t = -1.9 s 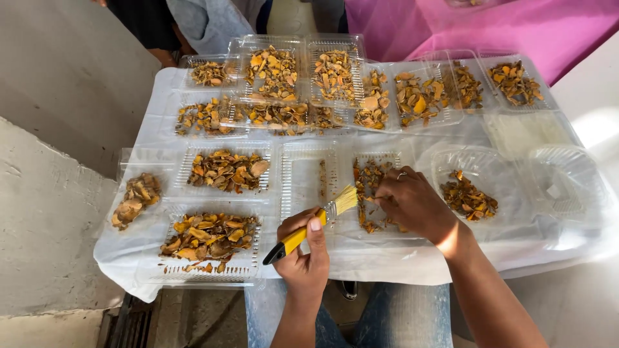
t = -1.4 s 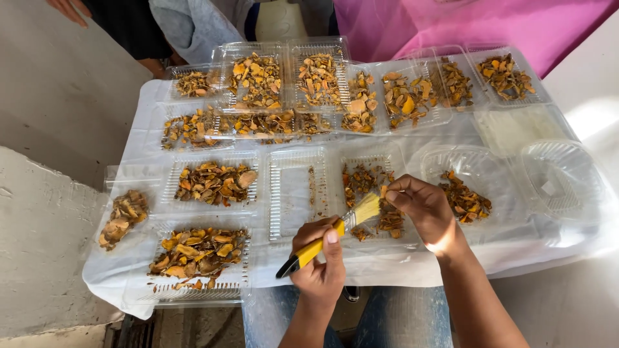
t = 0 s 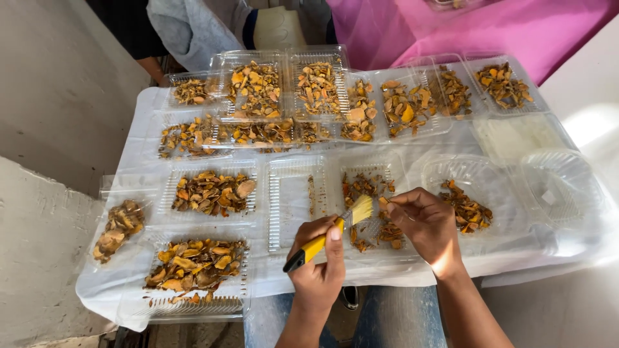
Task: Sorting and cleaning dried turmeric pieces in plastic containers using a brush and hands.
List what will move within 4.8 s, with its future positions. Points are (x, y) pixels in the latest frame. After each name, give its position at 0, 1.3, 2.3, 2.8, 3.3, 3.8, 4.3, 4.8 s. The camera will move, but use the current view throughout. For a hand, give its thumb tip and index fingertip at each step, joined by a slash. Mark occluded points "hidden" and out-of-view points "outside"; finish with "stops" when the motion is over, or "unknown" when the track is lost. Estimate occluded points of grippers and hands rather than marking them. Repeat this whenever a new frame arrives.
yellow-handled paintbrush: (331, 234) (316, 223) (341, 237) (347, 238) (325, 239) (313, 245) (323, 240) (333, 240)
left hand: (336, 235)/(333, 225) (321, 223)/(318, 214) (347, 239)/(347, 231) (348, 244)/(348, 238) (329, 241)/(329, 230) (317, 248)/(315, 237) (328, 243)/(326, 234) (335, 247)/(328, 236)
right hand: (388, 210)/(389, 205) (473, 199)/(474, 196) (382, 207)/(379, 203) (397, 204)/(392, 201) (472, 211)/(465, 198) (396, 189)/(391, 188) (380, 200)/(381, 199) (391, 205)/(384, 197)

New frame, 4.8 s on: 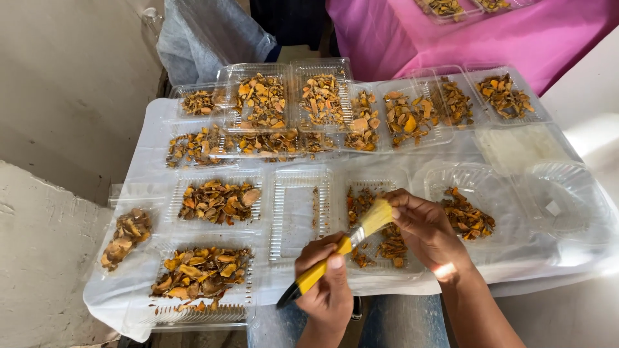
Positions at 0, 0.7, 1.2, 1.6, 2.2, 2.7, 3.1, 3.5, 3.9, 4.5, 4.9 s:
yellow-handled paintbrush: (337, 252) (318, 256) (328, 261) (334, 266) (354, 264) (336, 263) (327, 267) (351, 263) (358, 264) (324, 260) (328, 259)
dried turmeric piece: hidden hidden (385, 219) (386, 222) (400, 222) hidden hidden hidden hidden hidden hidden
dried turmeric piece: hidden hidden hidden hidden hidden hidden hidden (400, 222) (423, 210) hidden hidden
left hand: (339, 260)/(332, 249) (323, 258)/(320, 247) (332, 266)/(325, 256) (341, 268)/(337, 259) (358, 270)/(354, 261) (341, 266)/(337, 256) (332, 269)/(327, 258) (350, 271)/(347, 260) (364, 267)/(364, 259) (330, 261)/(327, 250) (333, 260)/(333, 250)
right hand: (393, 217)/(386, 209) (388, 234)/(387, 226) (389, 228)/(387, 220) (394, 227)/(390, 217) (402, 233)/(401, 221) (453, 216)/(455, 215) (393, 240)/(397, 243) (399, 233)/(395, 228) (426, 224)/(425, 222) (404, 225)/(399, 222) (399, 218)/(400, 220)

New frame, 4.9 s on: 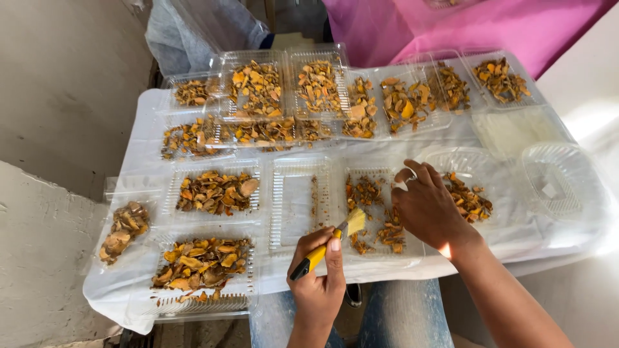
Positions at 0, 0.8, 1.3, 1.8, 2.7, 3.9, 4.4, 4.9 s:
yellow-handled paintbrush: (329, 244) (357, 247) (329, 250) (333, 253) (352, 263) (337, 251) (335, 257) (351, 254)
left hand: (334, 244)/(333, 235) (364, 252)/(358, 248) (336, 250)/(332, 243) (340, 253)/(337, 247) (353, 270)/(349, 255) (342, 250)/(341, 244) (340, 257)/(337, 250) (355, 256)/(353, 247)
right hand: (398, 203)/(399, 205) (397, 212)/(392, 204) (463, 202)/(455, 186) (395, 213)/(398, 221) (397, 220)/(387, 209) (430, 206)/(427, 190) (387, 217)/(386, 214) (398, 222)/(394, 219)

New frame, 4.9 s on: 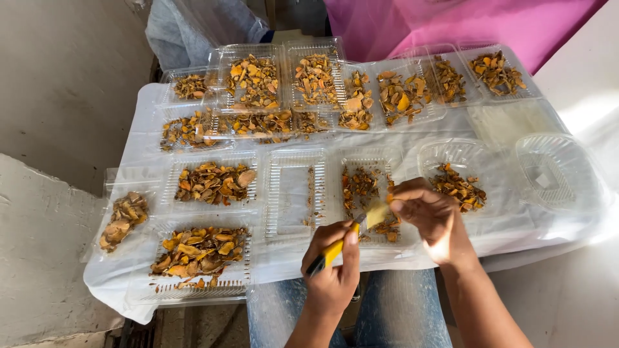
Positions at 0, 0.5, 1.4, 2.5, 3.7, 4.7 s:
yellow-handled paintbrush: (347, 237) (296, 241) (297, 239) (347, 238) (304, 235) (336, 242)
dried turmeric piece: hidden hidden hidden hidden (361, 193) (380, 197)
left hand: (351, 238)/(349, 230) (303, 240)/(298, 235) (303, 239)/(297, 230) (354, 239)/(350, 228) (310, 237)/(304, 225) (341, 247)/(336, 238)
right hand: (395, 208)/(391, 205) (431, 172)/(434, 164) (353, 197)/(352, 186) (398, 192)/(398, 181) (366, 198)/(363, 192) (385, 207)/(386, 199)

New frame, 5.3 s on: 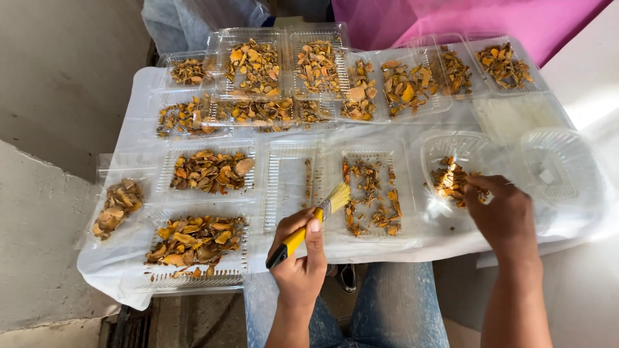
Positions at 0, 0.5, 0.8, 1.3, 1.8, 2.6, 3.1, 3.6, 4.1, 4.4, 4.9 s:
yellow-handled paintbrush: (309, 225) (290, 232) (296, 229) (304, 229) (312, 222) (351, 210) (351, 209) (318, 218) (304, 221) (304, 225) (330, 233)
dried turmeric piece: hidden hidden hidden hidden (374, 184) (388, 172) (420, 169) (457, 166) hidden hidden hidden
left hand: (317, 226)/(313, 217) (297, 231)/(295, 223) (303, 228)/(301, 220) (311, 229)/(309, 220) (317, 224)/(313, 214) (356, 213)/(355, 208) (357, 214)/(351, 204) (329, 219)/(323, 211) (312, 220)/(308, 212) (312, 224)/(307, 216) (336, 234)/(333, 227)
right hand: (473, 189)/(467, 178) (355, 192)/(343, 165) (359, 191)/(358, 188) (371, 186)/(368, 186) (384, 194)/(380, 181) (398, 186)/(394, 170) (393, 190)/(386, 176) (464, 172)/(458, 161) (456, 169)/(448, 164) (370, 194)/(366, 192) (386, 192)/(381, 182)

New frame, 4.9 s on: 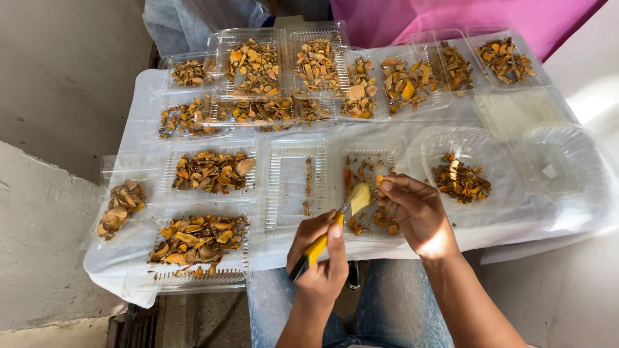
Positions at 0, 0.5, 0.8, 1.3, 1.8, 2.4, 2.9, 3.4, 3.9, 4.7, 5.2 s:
yellow-handled paintbrush: (331, 231) (319, 224) (315, 226) (304, 227) (308, 226) (336, 223) (340, 215) (330, 224) (291, 228) stops
dried turmeric piece: (379, 180) (490, 166) hidden hidden hidden hidden hidden hidden hidden hidden hidden
dried turmeric piece: hidden hidden hidden hidden hidden (392, 178) (382, 189) (473, 159) hidden hidden hidden
left hand: (337, 232)/(334, 225) (327, 225)/(322, 217) (320, 226)/(318, 219) (310, 227)/(307, 219) (315, 225)/(311, 218) (340, 225)/(338, 215) (348, 213)/(349, 206) (337, 226)/(334, 217) (295, 228)/(291, 219) stops
right hand: (388, 190)/(383, 181) (500, 172)/(502, 165) (427, 183)/(427, 166) (369, 211)/(367, 192) (372, 196)/(373, 199) (401, 186)/(397, 178) (388, 195)/(384, 191) (475, 167)/(478, 160) (372, 193)/(376, 174) (347, 220)/(347, 197) (355, 215)/(353, 210)

